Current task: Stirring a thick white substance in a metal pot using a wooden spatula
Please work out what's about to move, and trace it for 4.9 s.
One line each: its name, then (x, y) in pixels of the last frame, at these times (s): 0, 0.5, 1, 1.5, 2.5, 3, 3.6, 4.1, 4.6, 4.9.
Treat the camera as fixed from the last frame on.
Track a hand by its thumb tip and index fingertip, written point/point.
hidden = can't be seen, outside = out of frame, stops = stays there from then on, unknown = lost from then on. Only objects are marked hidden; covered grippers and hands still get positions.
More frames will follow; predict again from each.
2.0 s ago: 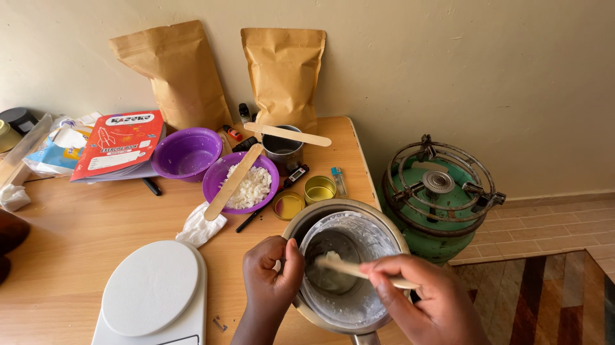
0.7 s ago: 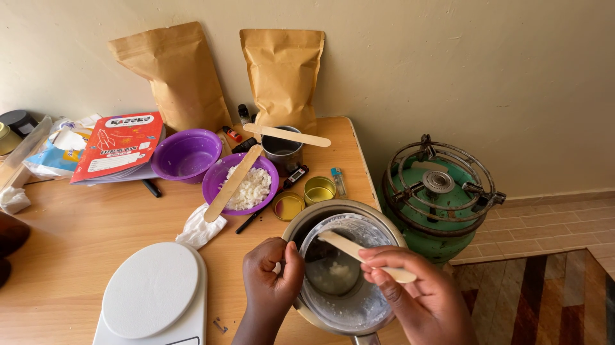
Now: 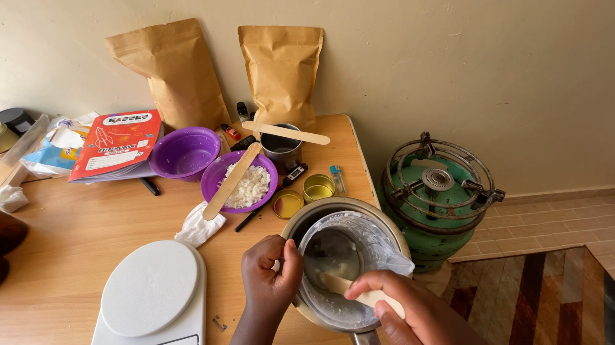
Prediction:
wooden stirring stick: (361, 294) (352, 261) (375, 258) (370, 260) (369, 272) (380, 279) (378, 282) (367, 273) (391, 272) (360, 287)
right hand: (378, 306)/(352, 297) (377, 305)/(350, 300) (398, 264)/(393, 262) (401, 268)/(389, 268) (405, 282)/(379, 275) (391, 276)/(391, 272) (383, 286)/(388, 289) (382, 280)/(379, 283) (401, 274)/(399, 278) (362, 293)/(368, 295)

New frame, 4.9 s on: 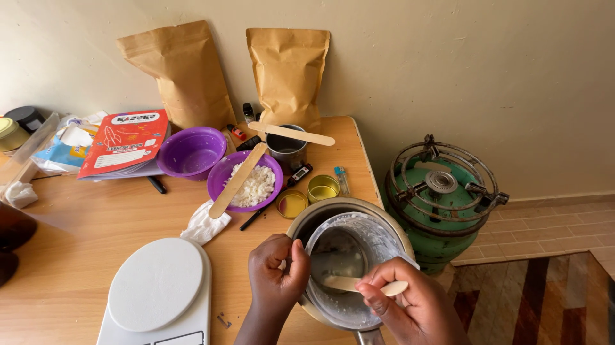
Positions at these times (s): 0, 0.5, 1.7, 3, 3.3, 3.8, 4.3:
wooden stirring stick: (365, 286) (358, 282) (360, 264) (376, 292) (355, 264) (364, 267) (381, 285)
right hand: (367, 292)/(372, 293) (371, 289)/(366, 280) (367, 285)/(354, 275) (380, 299)/(374, 281) (373, 305)/(352, 293) (369, 286)/(360, 276) (387, 296)/(382, 261)

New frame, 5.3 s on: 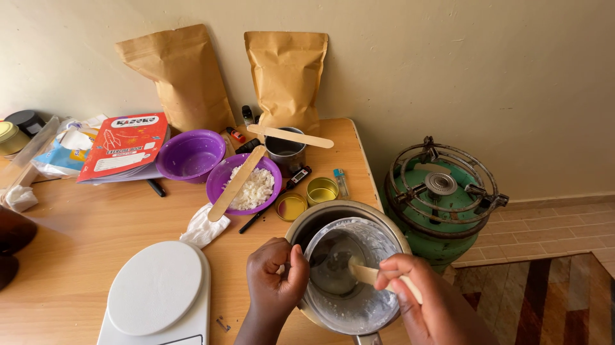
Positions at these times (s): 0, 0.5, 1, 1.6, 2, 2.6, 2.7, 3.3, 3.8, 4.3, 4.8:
wooden stirring stick: (384, 280) (379, 265) (380, 268) (367, 275) (374, 285) (356, 262) (358, 273) (348, 295) (385, 289) (383, 274) (379, 285)
right hand: (397, 289)/(384, 269) (418, 309)/(380, 280) (386, 287)/(387, 259) (389, 282)/(386, 262) (390, 286)/(376, 263) (373, 304)/(352, 301) (360, 313)/(353, 306) (355, 322)/(339, 304) (384, 299)/(390, 244) (404, 284)/(388, 259) (389, 288)/(389, 251)

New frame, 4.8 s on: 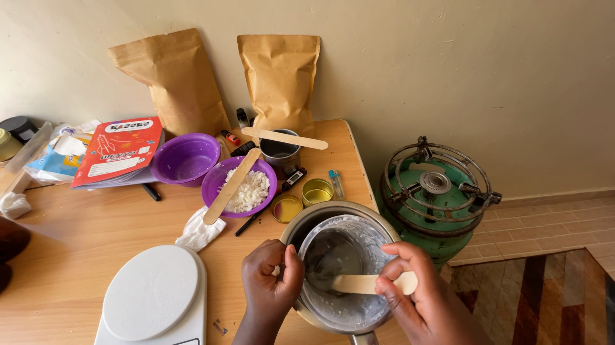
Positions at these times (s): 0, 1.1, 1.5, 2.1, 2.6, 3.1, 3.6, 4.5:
wooden stirring stick: (374, 284) (360, 274) (361, 283) (387, 278) (376, 295) (376, 300) (391, 277) (371, 282)
right hand: (383, 286)/(383, 250) (387, 270)/(369, 266) (370, 287)/(371, 281) (399, 282)/(393, 283) (407, 289)/(386, 293) (377, 318)/(382, 324) (398, 298)/(388, 281) (386, 312)/(370, 298)

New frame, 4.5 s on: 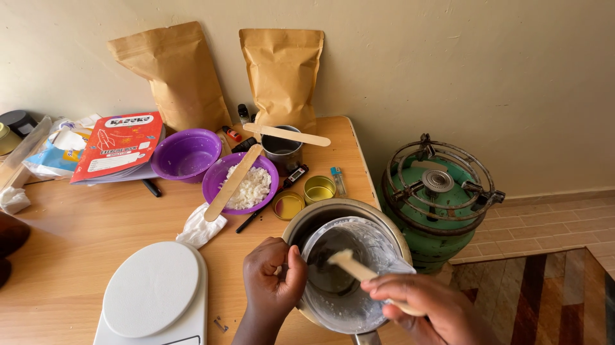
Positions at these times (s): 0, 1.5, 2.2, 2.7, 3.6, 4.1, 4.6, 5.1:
wooden stirring stick: (375, 282) (374, 291) (396, 276) (382, 290) (375, 308) (406, 268) (375, 284) (383, 267)
right hand: (390, 312)/(374, 298) (402, 291)/(379, 297) (433, 274)/(422, 275) (404, 298)/(378, 287) outside/(381, 341) (448, 255)/(425, 255) (393, 279)/(373, 280) (389, 297)/(382, 291)

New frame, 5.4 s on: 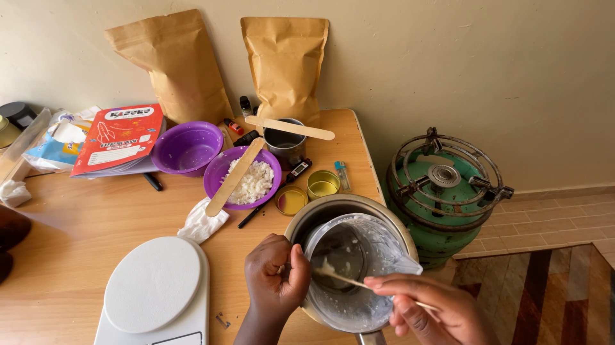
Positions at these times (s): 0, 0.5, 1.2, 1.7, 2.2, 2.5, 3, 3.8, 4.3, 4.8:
wooden stirring stick: (375, 288) (374, 299) (404, 277) (401, 264) (378, 281) (390, 284) (384, 289) (399, 271) (381, 297) (382, 288)
right hand: (401, 302)/(374, 290) (387, 315)/(372, 312) (428, 288)/(404, 284) (430, 266)/(406, 262) (418, 287)/(395, 275) (424, 312)/(405, 286) (408, 289)/(393, 283) (419, 286)/(404, 275) (405, 302)/(388, 297) (407, 301)/(391, 296)

